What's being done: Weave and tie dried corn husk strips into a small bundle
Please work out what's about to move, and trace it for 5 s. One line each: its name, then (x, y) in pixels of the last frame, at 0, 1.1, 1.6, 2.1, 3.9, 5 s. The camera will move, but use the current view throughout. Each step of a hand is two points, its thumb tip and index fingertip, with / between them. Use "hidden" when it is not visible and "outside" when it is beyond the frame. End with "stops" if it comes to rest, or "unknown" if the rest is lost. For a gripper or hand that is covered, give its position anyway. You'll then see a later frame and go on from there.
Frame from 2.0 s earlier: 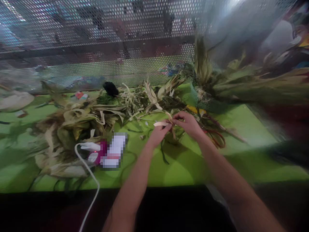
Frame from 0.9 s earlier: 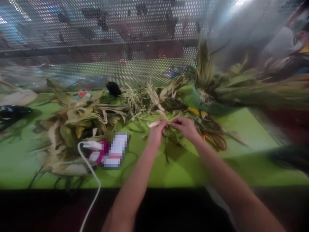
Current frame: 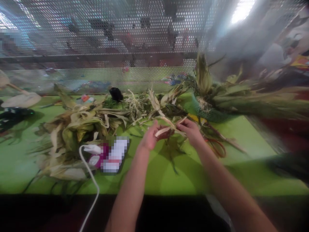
small woven bundle of corn husk strips: (173, 128) (172, 128) (172, 128) (174, 130) (164, 131) (166, 129)
left hand: (159, 121)/(169, 127) (171, 127)/(171, 131) (172, 127)/(172, 133) (177, 132)/(175, 137) (166, 126)/(166, 127) (166, 127)/(164, 128)
right hand: (176, 125)/(177, 125) (174, 126)/(175, 127) (174, 126)/(175, 128) (174, 126)/(177, 129) (166, 136)/(163, 136) (170, 133)/(167, 130)

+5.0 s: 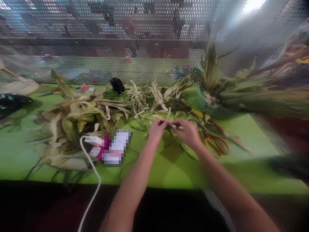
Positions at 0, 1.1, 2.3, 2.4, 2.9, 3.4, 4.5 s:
small woven bundle of corn husk strips: (168, 124) (174, 124) (173, 124) (173, 124) (172, 124) (172, 125) (175, 123)
left hand: (169, 121)/(167, 123) (175, 124)/(174, 126) (173, 124)/(174, 125) (173, 124)/(173, 124) (171, 122)/(171, 121) (172, 126)/(171, 126) (175, 126)/(174, 127)
right hand: (174, 128)/(171, 125) (176, 124)/(176, 122) (178, 123)/(179, 122) (177, 123)/(177, 122) (174, 125)/(175, 127) (174, 125)/(174, 124) (178, 121)/(178, 119)

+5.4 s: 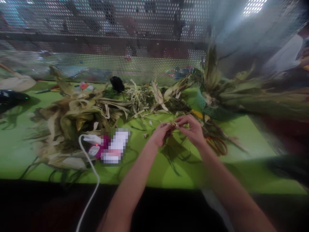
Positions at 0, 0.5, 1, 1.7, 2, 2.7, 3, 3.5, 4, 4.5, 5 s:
left hand: (176, 124)/(173, 127) (177, 129)/(175, 122) (179, 128)/(174, 117) (178, 131)/(177, 119) (177, 132)/(178, 121) (177, 132)/(176, 120) (176, 131)/(175, 120) (176, 133)/(178, 121) (179, 135)/(180, 119) (178, 127)/(173, 116) (178, 128)/(176, 123)
right hand: (178, 125)/(180, 126) (176, 124)/(177, 123) (177, 123)/(176, 123) (178, 126)/(178, 127) (177, 128)/(175, 128) (176, 127)/(174, 122) (176, 125)/(176, 123) (177, 128)/(175, 128) (180, 121)/(181, 124) stops

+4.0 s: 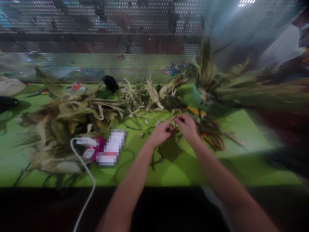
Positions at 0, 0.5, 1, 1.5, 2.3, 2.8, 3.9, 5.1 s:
left hand: (175, 132)/(176, 117) (174, 125)/(168, 114) (173, 126)/(171, 120) (172, 125)/(170, 121) (167, 119)/(164, 119) (173, 123)/(170, 124) (182, 131)/(175, 135) (171, 121)/(169, 120)
right hand: (176, 119)/(177, 122) (171, 121)/(174, 122) (172, 119)/(177, 122) (175, 117)/(178, 120) (175, 121)/(178, 126) (173, 119)/(175, 121) (175, 121)/(177, 121) (171, 125)/(169, 123)

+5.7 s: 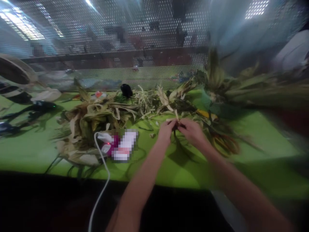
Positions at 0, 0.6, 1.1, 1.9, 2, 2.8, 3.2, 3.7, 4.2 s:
small woven bundle of corn husk strips: (177, 122) (176, 120) (177, 121) (184, 121) (182, 120) (178, 121) (177, 121) (180, 121) (182, 121)
right hand: (179, 127)/(180, 130) (180, 121)/(180, 122) (182, 121)/(182, 123) (186, 115)/(187, 119) (184, 116)/(185, 120) (178, 123)/(181, 127) (180, 122)/(183, 124) (182, 120)/(182, 121) (184, 118)/(182, 119)

